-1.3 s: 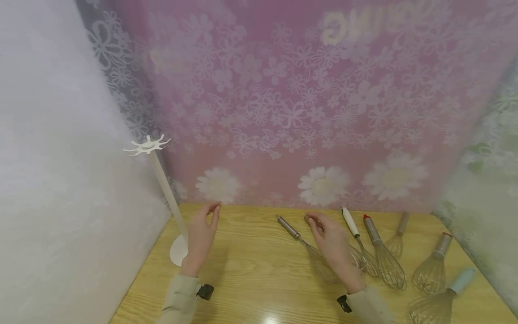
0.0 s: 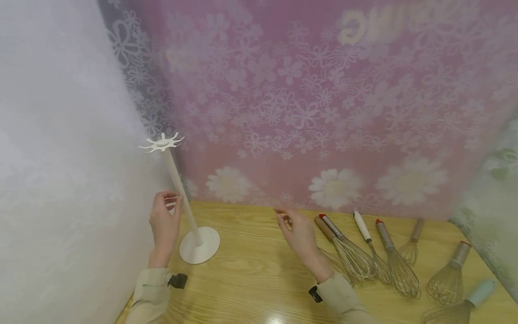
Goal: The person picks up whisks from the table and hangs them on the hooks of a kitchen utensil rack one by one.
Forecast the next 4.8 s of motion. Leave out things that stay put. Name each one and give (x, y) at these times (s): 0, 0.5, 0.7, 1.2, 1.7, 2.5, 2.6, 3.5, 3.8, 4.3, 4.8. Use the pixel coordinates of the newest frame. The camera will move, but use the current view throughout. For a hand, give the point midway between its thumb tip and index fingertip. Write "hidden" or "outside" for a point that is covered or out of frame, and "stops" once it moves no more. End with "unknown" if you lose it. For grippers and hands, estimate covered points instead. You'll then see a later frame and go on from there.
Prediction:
white utensil rack with hooks: (183, 198) (183, 198) (183, 198) (183, 198) (184, 199) (186, 200) (188, 201) (208, 206) stops
left hand: (184, 194) (186, 189) (187, 188) (187, 187) (189, 188) (191, 189) (192, 189) (214, 196) (217, 195) (217, 195) (213, 183)
right hand: (279, 212) (267, 212) (263, 212) (259, 214) (251, 218) (241, 220) (239, 220) (224, 220) (221, 216) stops

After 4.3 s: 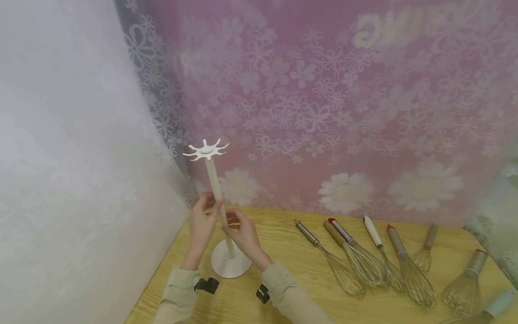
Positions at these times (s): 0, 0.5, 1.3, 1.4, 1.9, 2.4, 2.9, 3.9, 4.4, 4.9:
white utensil rack with hooks: (221, 208) (221, 207) (223, 209) (223, 209) (232, 208) (242, 207) (251, 208) (265, 208) (270, 208) (275, 209)
left hand: (228, 197) (224, 185) (226, 186) (226, 185) (235, 186) (246, 185) (257, 186) (271, 187) (276, 187) (280, 187)
right hand: (229, 219) (229, 219) (230, 219) (230, 219) (240, 219) (248, 218) (258, 219) (270, 220) (275, 220) (279, 221)

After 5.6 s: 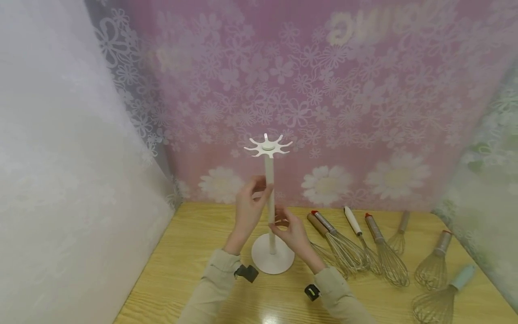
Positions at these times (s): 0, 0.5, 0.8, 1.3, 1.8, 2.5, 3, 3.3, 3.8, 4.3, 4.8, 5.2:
white utensil rack with hooks: (271, 204) (278, 204) (282, 204) (288, 205) (294, 205) (298, 206) stops
left hand: (278, 182) (285, 183) (289, 183) (297, 183) (302, 184) (307, 183) (310, 184) (310, 185) (309, 185) (293, 169) (294, 147) (312, 148)
right hand: (276, 216) (281, 216) (286, 216) (291, 217) (297, 217) (301, 217) stops

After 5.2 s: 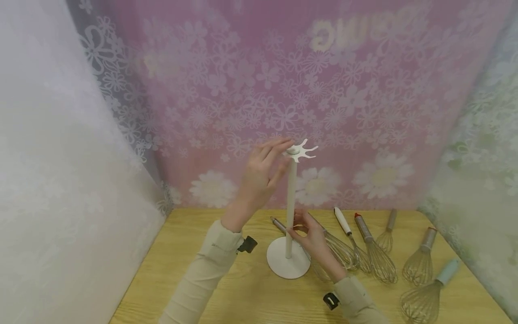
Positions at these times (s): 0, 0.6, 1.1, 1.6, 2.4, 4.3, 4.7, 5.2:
steel whisk with hanging loop: (280, 226) (280, 226) (280, 226) (280, 226) (280, 226) (301, 237) (304, 234) (311, 236)
left hand: (297, 150) (303, 158) stops
right hand: (293, 220) (293, 220) (294, 220) (294, 220) (297, 220) (295, 225) (298, 218) (305, 213)

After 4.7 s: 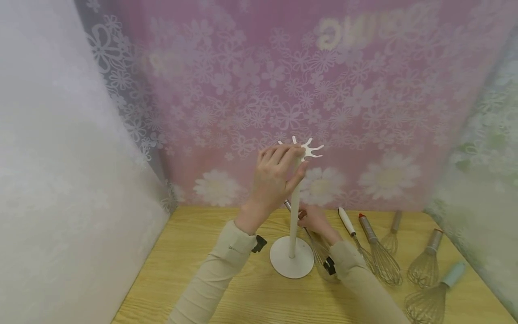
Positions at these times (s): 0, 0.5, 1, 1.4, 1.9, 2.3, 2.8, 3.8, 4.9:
steel whisk with hanging loop: (308, 234) (316, 237) (322, 236) (324, 237) (324, 237) (324, 237) (323, 234) (325, 225) (331, 204)
right hand: (301, 218) (309, 213) (317, 214) (322, 214) (323, 214) (322, 215) (324, 213) (326, 203) (334, 180)

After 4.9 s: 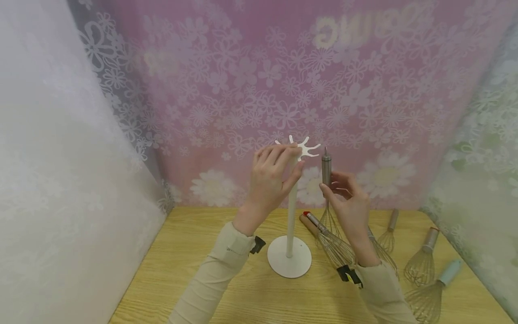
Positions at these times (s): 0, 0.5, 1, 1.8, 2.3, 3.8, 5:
steel whisk with hanging loop: (328, 203) (326, 199) (324, 200) (320, 201) (316, 203) (307, 204) (307, 205)
right hand: (331, 180) (327, 174) (324, 175) (322, 177) (319, 178) (312, 177) (313, 178)

